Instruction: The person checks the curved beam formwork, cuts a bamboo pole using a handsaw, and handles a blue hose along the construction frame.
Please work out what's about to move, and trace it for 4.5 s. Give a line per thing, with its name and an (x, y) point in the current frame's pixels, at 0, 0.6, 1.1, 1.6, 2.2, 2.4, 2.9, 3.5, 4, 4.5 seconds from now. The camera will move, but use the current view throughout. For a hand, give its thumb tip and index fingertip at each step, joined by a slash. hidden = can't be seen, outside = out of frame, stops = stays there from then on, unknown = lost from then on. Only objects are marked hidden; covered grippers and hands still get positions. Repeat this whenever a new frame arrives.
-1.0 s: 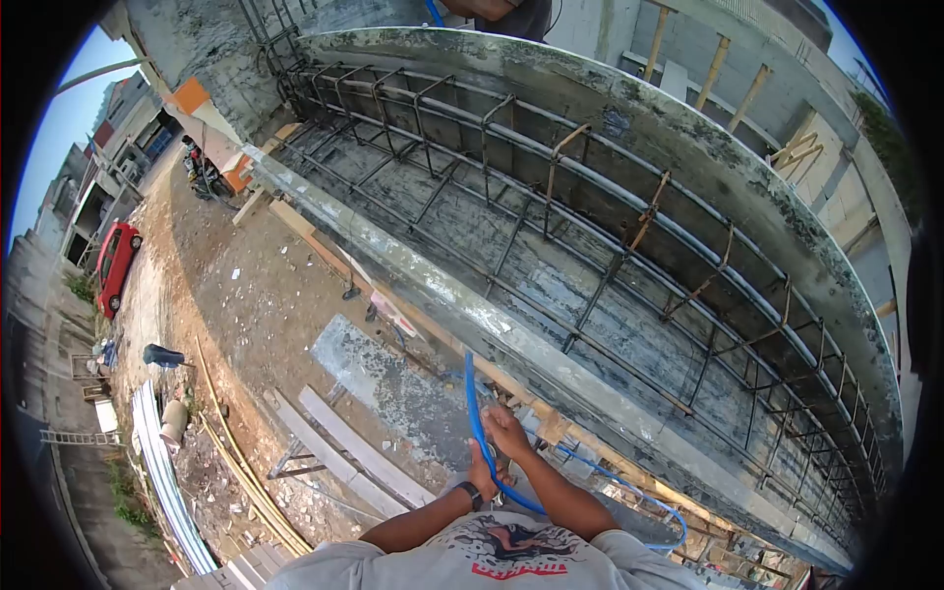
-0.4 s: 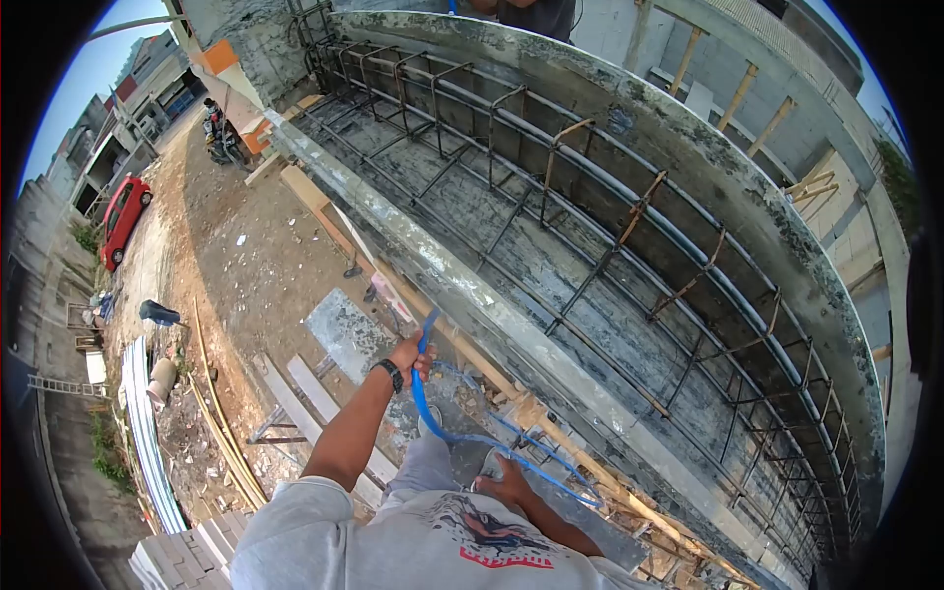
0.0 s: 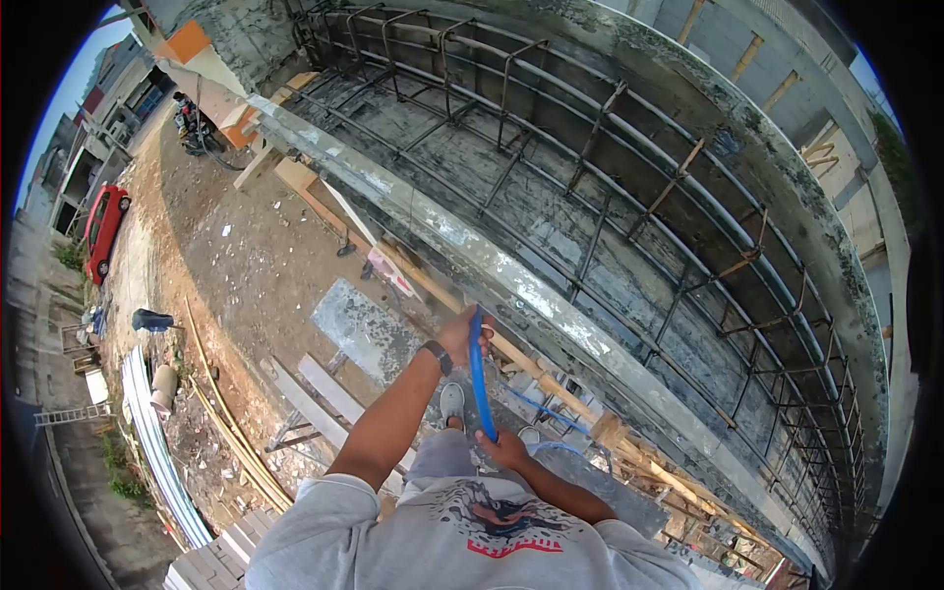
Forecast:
blue hose: (484, 406) (460, 379) (500, 377) (501, 354) (518, 345) (485, 373) (510, 374) (472, 350) (495, 364) (494, 357)
left hand: (471, 303)/(489, 326) (454, 339)/(475, 384) (494, 313)/(510, 329) (472, 400)/(484, 408) (517, 363)/(514, 401) (509, 321)/(514, 356) (510, 336)/(515, 374) (487, 323)/(484, 352) (509, 323)/(515, 345) (483, 342)/(480, 375)
right hand: (480, 434)/(490, 441) (487, 299)/(473, 310) (509, 402)/(484, 419) (514, 373)/(499, 393) (552, 383)/(517, 389) (496, 391)/(467, 398) (541, 355)/(510, 363) (514, 336)/(489, 335) (519, 350)/(479, 364) (525, 326)/(506, 325)

